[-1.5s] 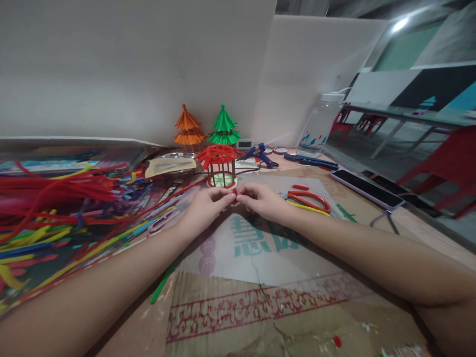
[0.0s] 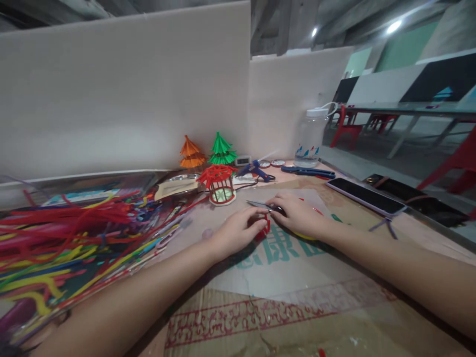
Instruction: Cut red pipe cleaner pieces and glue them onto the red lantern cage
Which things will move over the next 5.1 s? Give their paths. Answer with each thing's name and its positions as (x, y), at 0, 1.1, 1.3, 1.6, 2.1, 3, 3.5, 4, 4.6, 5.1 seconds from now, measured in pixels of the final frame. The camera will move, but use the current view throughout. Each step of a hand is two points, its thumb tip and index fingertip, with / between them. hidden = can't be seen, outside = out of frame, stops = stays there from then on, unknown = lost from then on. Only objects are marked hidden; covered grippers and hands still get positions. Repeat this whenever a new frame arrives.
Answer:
red pipe cleaner lantern cage: (219, 183) (219, 183) (218, 183) (221, 184) (232, 200) (223, 196) stops
blue hot glue gun: (254, 169) (254, 169) (254, 169) (254, 169) (254, 169) (255, 168) (268, 162) (268, 178) (270, 203) (270, 202)
left hand: (262, 221)/(267, 215) (206, 204)/(202, 198) (213, 204)/(209, 191) (221, 198)/(215, 192) (220, 207)/(224, 207) (220, 206)/(209, 198) (221, 211)/(220, 208) (219, 211)/(218, 201) (219, 210)/(216, 206) (220, 210)/(220, 205)
right hand: (270, 211)/(264, 207) (278, 205)/(272, 198) (279, 203)/(272, 199) (278, 204)/(271, 200) (277, 187)/(273, 180) (256, 178)/(257, 174) (265, 173)/(264, 177) unknown

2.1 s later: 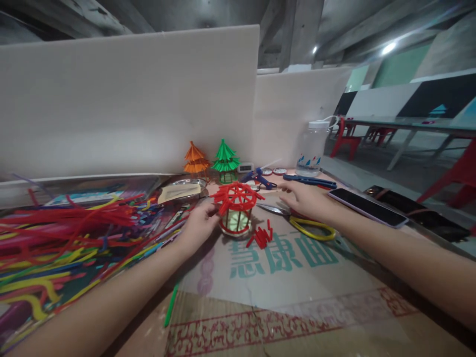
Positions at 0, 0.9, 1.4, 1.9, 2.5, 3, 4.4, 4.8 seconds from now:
red pipe cleaner lantern cage: (236, 207) (226, 203) stops
blue hot glue gun: (259, 177) (257, 176) (271, 171) (272, 187) (274, 211) stops
left hand: (224, 214)/(227, 214) (223, 213)/(212, 204) (224, 218)/(223, 215) (222, 218)/(221, 208) (222, 217)/(219, 213) (223, 217)/(223, 212) (222, 217)/(223, 209) (223, 217)/(223, 207)
right hand: (280, 196)/(276, 189) (258, 186)/(260, 182) (269, 182)/(267, 185) unknown

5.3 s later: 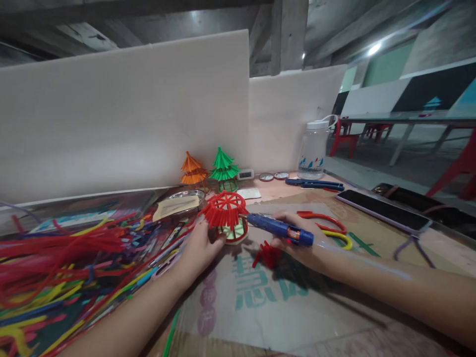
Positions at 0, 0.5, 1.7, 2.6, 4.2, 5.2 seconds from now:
blue hot glue gun: (280, 228) (278, 228) (286, 202) (262, 182) stops
left hand: (223, 233)/(225, 221) (223, 233)/(225, 220) (224, 233)/(226, 221) (224, 233)/(225, 224) (227, 235)/(231, 229) (229, 238)/(233, 232)
right hand: (271, 240)/(269, 227) (268, 241)/(267, 226) (276, 210)/(278, 211) (268, 194)/(269, 187) (251, 228)/(257, 240) (246, 228)/(255, 244)

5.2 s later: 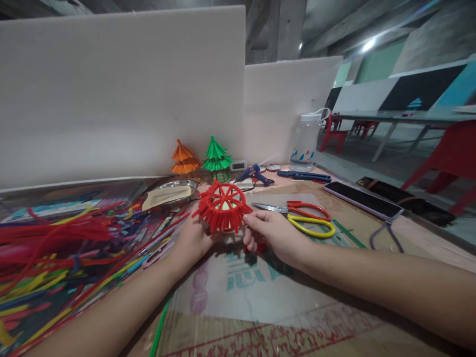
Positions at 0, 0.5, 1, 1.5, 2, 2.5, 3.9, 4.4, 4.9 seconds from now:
left hand: (221, 226)/(225, 220) (222, 226)/(226, 222) (222, 226)/(224, 223) (221, 219)/(224, 208) (220, 220)/(223, 205) stops
right hand: (238, 215)/(246, 230) (240, 218)/(242, 224) (239, 218)/(244, 226) (244, 219)/(234, 194) (235, 220)/(226, 202) (241, 216)/(241, 187) (265, 188)/(264, 184) (257, 184)/(259, 174) (260, 179)/(262, 180)

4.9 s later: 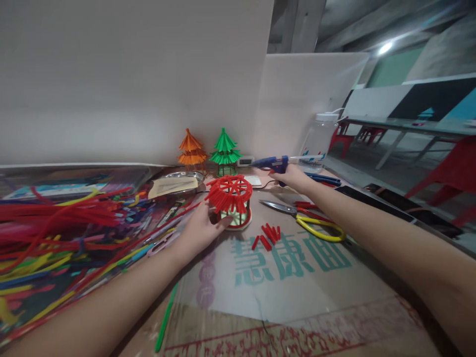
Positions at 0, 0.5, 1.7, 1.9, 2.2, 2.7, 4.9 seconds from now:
red pipe cleaner lantern cage: (231, 200) (222, 192) stops
blue hot glue gun: (274, 164) (287, 206) (288, 214) (288, 217) (286, 217) (286, 217) (281, 171)
left hand: (234, 215)/(230, 198) (229, 210)/(219, 185) (228, 212)/(221, 188) (229, 211)/(220, 188) (229, 212)/(221, 191) (228, 213)/(220, 191) (226, 206)/(219, 195)
right hand: (270, 176)/(271, 178) (274, 216)/(273, 211) (273, 225)/(282, 216) (272, 229)/(278, 217) (271, 228)/(276, 216) (272, 227)/(276, 216) (271, 175)/(273, 179)

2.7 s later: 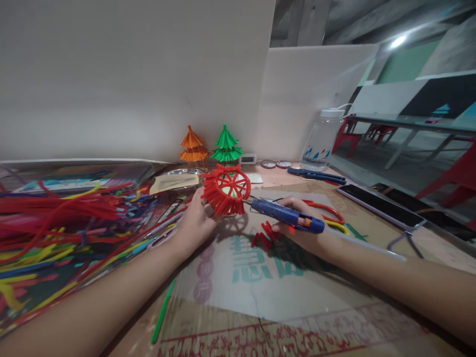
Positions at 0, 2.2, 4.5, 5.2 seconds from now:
blue hot glue gun: (286, 214) (283, 168) (266, 168) (266, 168)
right hand: (271, 225)/(276, 214) (271, 172)/(274, 177) unknown

